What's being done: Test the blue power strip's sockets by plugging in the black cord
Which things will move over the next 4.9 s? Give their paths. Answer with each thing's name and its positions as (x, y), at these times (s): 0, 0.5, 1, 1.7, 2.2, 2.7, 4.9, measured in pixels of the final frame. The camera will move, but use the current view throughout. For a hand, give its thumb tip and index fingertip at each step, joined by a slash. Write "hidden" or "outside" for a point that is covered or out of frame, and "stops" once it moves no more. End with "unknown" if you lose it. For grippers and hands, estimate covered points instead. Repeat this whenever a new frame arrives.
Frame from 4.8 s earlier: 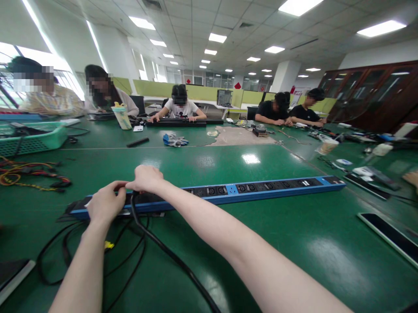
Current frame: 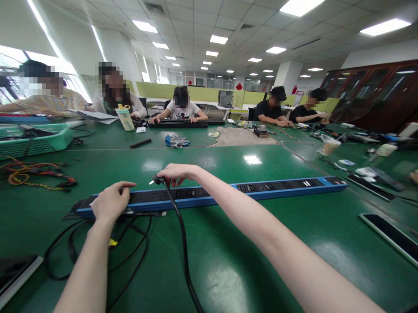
black power cord with plug: (184, 239) (197, 227) (217, 209) (228, 233) (227, 233) (227, 234) (223, 238)
right hand: (156, 179)/(163, 184) (171, 173)/(171, 174) (160, 144)/(157, 147) (149, 190)/(149, 193) (149, 190)/(149, 194) (145, 191)/(144, 195) (143, 196)/(146, 201)

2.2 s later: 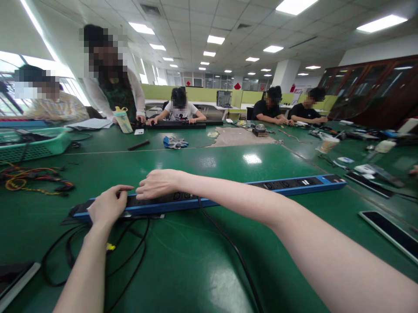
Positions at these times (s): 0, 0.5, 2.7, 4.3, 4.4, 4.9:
black power cord with plug: (225, 235) (226, 235) (221, 240) (221, 240) (216, 238) (224, 238)
right hand: (146, 193)/(146, 197) (142, 194)/(142, 198) (140, 199)/(143, 204) (141, 191)/(138, 195) (144, 184)/(142, 187) (161, 191)/(157, 194)

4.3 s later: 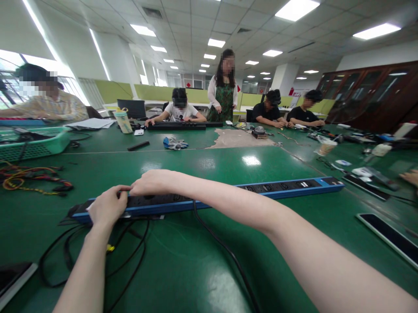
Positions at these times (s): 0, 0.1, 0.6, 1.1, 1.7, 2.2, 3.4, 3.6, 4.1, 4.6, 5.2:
black power cord with plug: (221, 241) (216, 238) (224, 238) (227, 240) (227, 240) (227, 241) (228, 243) (229, 243) (230, 244) (228, 245) (228, 241)
left hand: (127, 190)/(127, 188) (127, 190)/(127, 188) (127, 190)/(128, 188) (127, 190)/(127, 189) (128, 190)/(127, 189) (128, 190)/(127, 189) (155, 192)/(155, 186) (155, 191)/(156, 186) stops
right hand: (142, 191)/(139, 195) (145, 184)/(143, 187) (162, 191)/(158, 194) (159, 193)/(155, 197) (160, 190)/(159, 194) (160, 192)/(156, 195) (155, 194)/(157, 201) (158, 194)/(159, 200) (156, 196)/(158, 204) (157, 194)/(159, 202) (157, 194)/(159, 201)

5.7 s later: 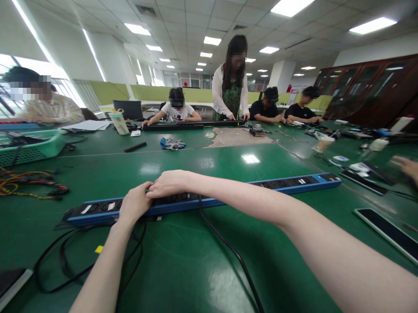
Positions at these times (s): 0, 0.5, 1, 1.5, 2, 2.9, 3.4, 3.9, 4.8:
black power cord with plug: (223, 239) (208, 222) (206, 238) (196, 244) (194, 244) (194, 246) (195, 248) (194, 243) (240, 240)
left hand: (152, 191)/(155, 187) (155, 188)/(157, 188) (185, 188)/(185, 191) (188, 189)/(186, 195) (188, 190)/(187, 194) (187, 190)/(185, 195) (187, 190)/(185, 196) (187, 189)/(186, 195) (188, 189)/(187, 193)
right hand: (156, 189)/(158, 192) (190, 159)/(189, 154) (199, 179)/(204, 180) (193, 188)/(197, 187) (192, 191)/(196, 189) (190, 192)/(195, 190) (193, 190)/(194, 188) (193, 190)/(197, 188) (232, 181)/(233, 181)

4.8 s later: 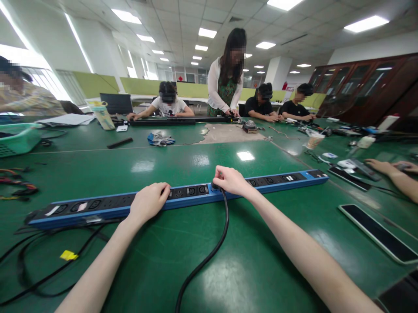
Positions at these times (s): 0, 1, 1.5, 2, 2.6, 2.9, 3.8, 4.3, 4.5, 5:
black power cord with plug: (221, 241) (214, 243) (214, 244) (215, 245) (214, 245) (216, 244) (271, 230) (256, 237) (254, 238) (252, 239)
left hand: (169, 188)/(169, 191) (199, 199)/(199, 183) stops
right hand: (216, 179)/(217, 179) (210, 182)/(219, 183) (211, 183)/(217, 186) (210, 184)/(217, 187) (211, 183)/(217, 186) (211, 182)/(218, 186) (260, 166)/(267, 174) (248, 176)/(254, 181) (247, 176)/(253, 182) (244, 179)/(251, 184)

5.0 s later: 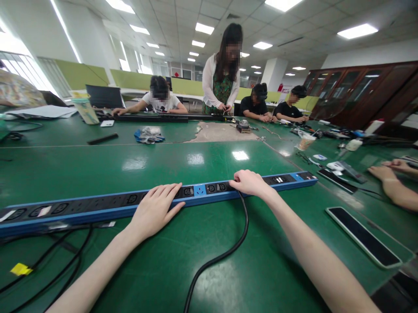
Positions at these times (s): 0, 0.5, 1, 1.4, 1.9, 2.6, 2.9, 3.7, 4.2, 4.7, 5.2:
black power cord with plug: (236, 246) (236, 247) (235, 246) (235, 246) (235, 244) (235, 244) (236, 243) (238, 237) (274, 232) (262, 232) (222, 226)
left hand: (183, 204)/(183, 184) (184, 203)/(184, 185) (183, 204)/(183, 184) (182, 203)/(183, 185) (183, 202)/(183, 184) (204, 202)/(205, 183) (225, 197)/(225, 181) stops
right hand: (231, 181)/(238, 187) (230, 183)/(239, 188) (232, 182)/(238, 186) (231, 182)/(238, 186) (230, 182)/(237, 188) (232, 182)/(238, 188) (231, 184)/(239, 189) (237, 172)/(244, 181) (275, 169)/(283, 175) (261, 171)/(258, 171) (257, 181)/(258, 176)

